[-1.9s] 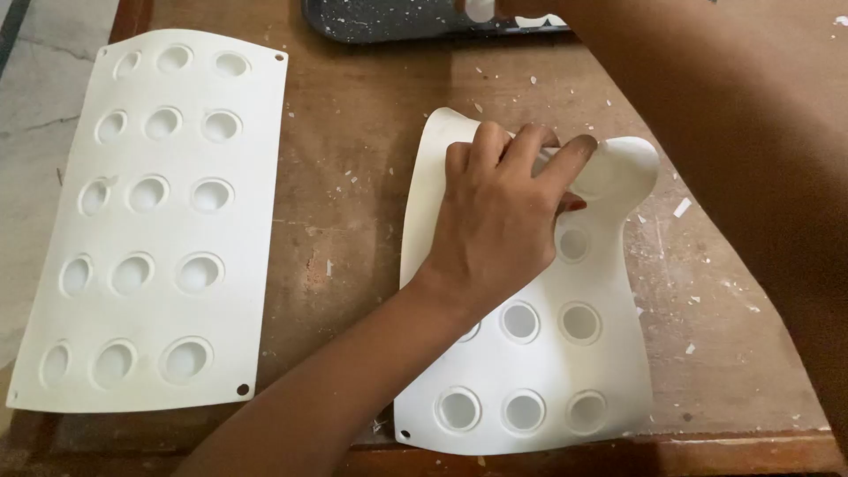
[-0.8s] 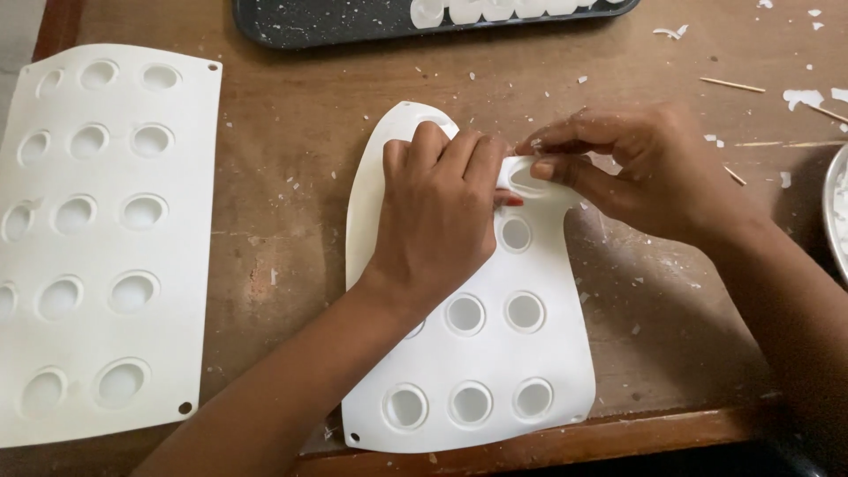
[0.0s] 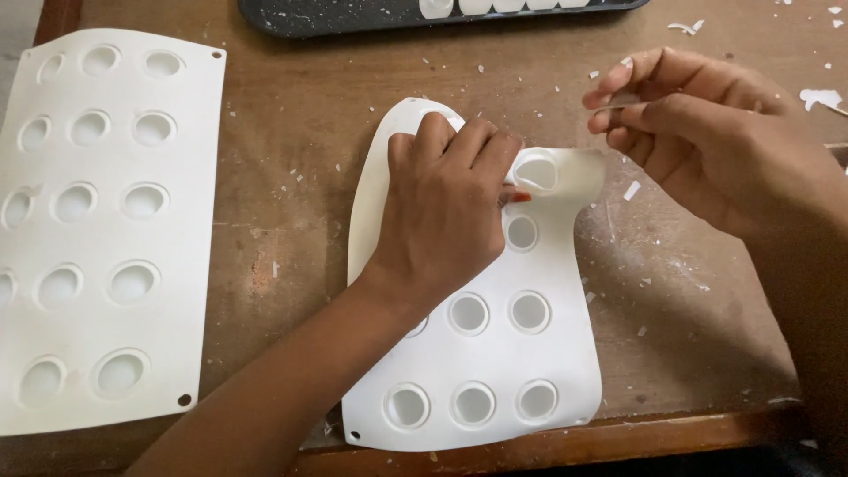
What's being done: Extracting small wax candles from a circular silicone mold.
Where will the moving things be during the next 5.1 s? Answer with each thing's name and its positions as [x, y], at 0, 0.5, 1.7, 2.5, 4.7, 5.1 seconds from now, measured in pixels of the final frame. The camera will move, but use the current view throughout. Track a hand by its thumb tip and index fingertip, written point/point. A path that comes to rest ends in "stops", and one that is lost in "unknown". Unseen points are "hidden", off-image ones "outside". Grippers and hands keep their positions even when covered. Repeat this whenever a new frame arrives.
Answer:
white silicone mold with small round cavities: [472, 276] [472, 275] [472, 277] [472, 278] [479, 249] [494, 234]
left hand: [515, 183]/[515, 146] [517, 179]/[506, 136] [529, 190]/[512, 132] [531, 190]/[515, 134] [455, 135]/[398, 172] [479, 146]/[445, 136]
right hand: [627, 111]/[615, 92] [568, 177]/[546, 149] [641, 92]/[620, 88] [630, 84]/[614, 100] unknown

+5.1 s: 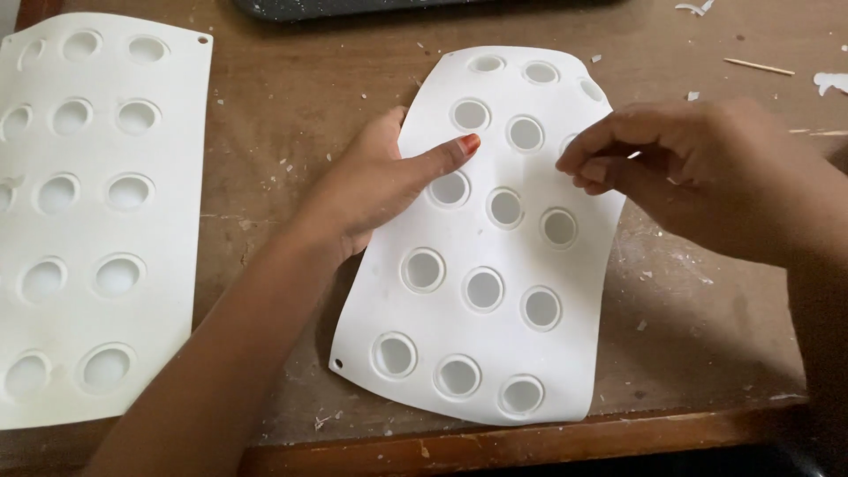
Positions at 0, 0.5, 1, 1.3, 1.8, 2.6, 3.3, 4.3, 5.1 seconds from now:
white silicone mold with small round cavities: [493, 232] [494, 228] [496, 229] [498, 228] [494, 228] [486, 226] [487, 224] [522, 195] [527, 175]
left hand: [474, 141]/[443, 129] [467, 141]/[425, 107] [467, 139]/[427, 112] [468, 143]/[430, 118] [467, 141]/[429, 121] [436, 107]/[413, 85] [436, 124]/[454, 77] [465, 157]/[433, 115] [363, 119]/[355, 110]
right hand: [590, 174]/[575, 157] [561, 211]/[551, 192] [537, 207]/[528, 189] [536, 227]/[534, 206] [519, 230]/[523, 207] unknown

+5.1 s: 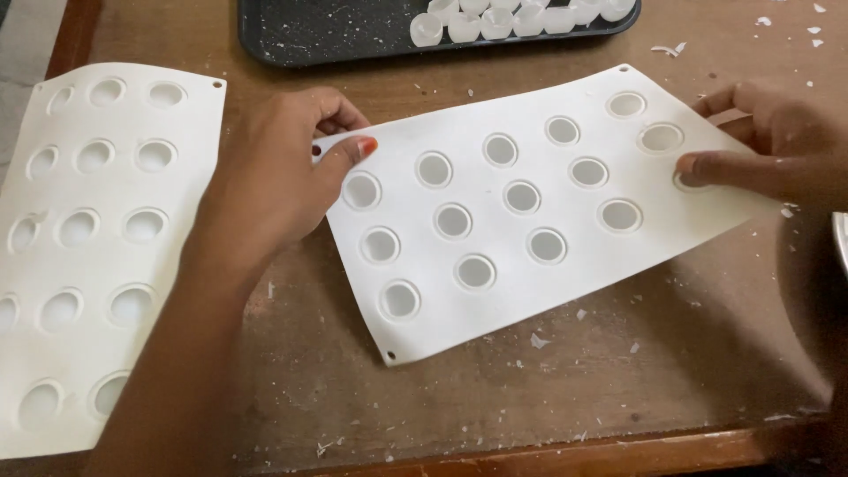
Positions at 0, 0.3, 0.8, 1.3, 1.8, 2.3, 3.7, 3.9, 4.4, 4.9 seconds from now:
left hand: [369, 147]/[362, 139] [359, 148]/[328, 135] [382, 227]/[336, 243] [372, 212]/[333, 223] [371, 202]/[314, 227] [379, 181]/[309, 172] [421, 193]/[387, 157] stops
right hand: [689, 170]/[699, 129] [694, 152]/[698, 141] [697, 120]/[696, 124] [661, 134]/[669, 120] [699, 129]/[704, 118] [643, 151]/[658, 135] [657, 144]/[669, 126] [657, 144]/[668, 133] [719, 134]/[722, 131] [745, 102]/[759, 105]

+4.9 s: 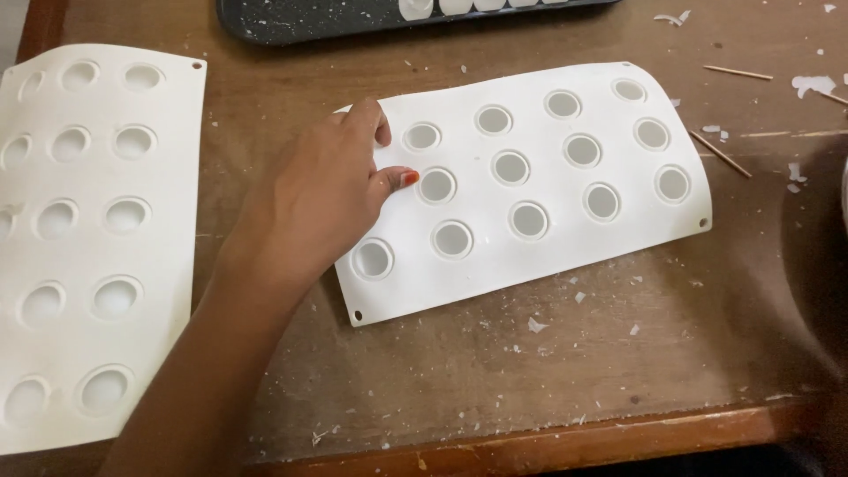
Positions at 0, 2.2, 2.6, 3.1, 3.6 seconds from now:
white silicone mold with small round cavities: [511, 178] [89, 178] [88, 167] [100, 187] [94, 185]
left hand: [414, 177]/[374, 140] outside outside outside [159, 218]/[129, 210]

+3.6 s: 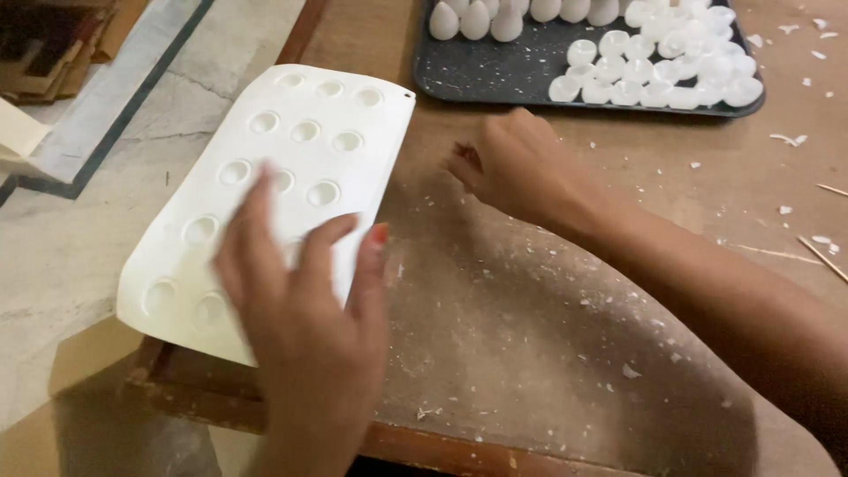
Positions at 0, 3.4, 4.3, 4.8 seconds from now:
left hand: [376, 239]/[345, 227] [641, 184]/[629, 177] [476, 220]/[460, 177] [457, 215]/[469, 174]

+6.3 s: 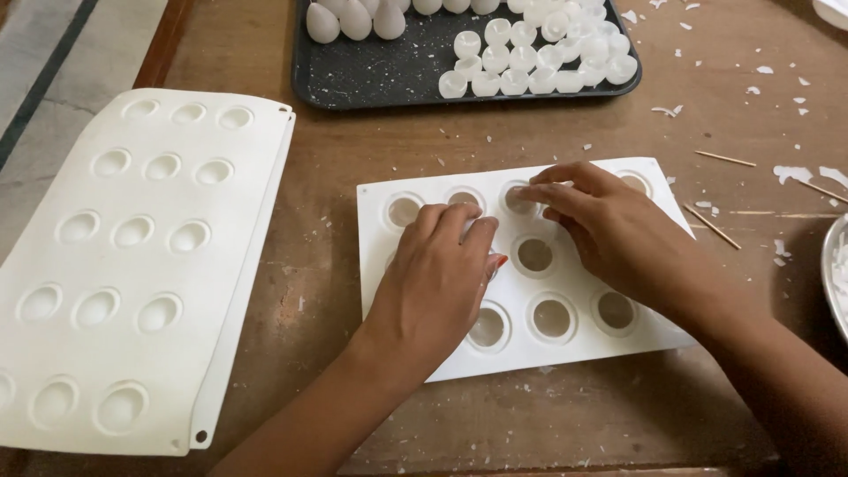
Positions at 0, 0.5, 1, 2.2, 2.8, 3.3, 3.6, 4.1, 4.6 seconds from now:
left hand: [499, 265]/[487, 220] [452, 236]/[436, 195] [398, 242]/[365, 282] [445, 207]/[411, 180] [399, 185]/[396, 193] [401, 178]/[402, 190] [399, 180]/[403, 189] [391, 198]/[402, 184] [389, 206]/[402, 190]
right hand: [557, 221]/[526, 197] [567, 211]/[564, 195] [662, 201]/[681, 179] [550, 264]/[545, 216] [495, 266]/[487, 217] [445, 235]/[452, 198] [453, 237]/[442, 204] [464, 231]/[435, 201] [458, 233]/[436, 204]

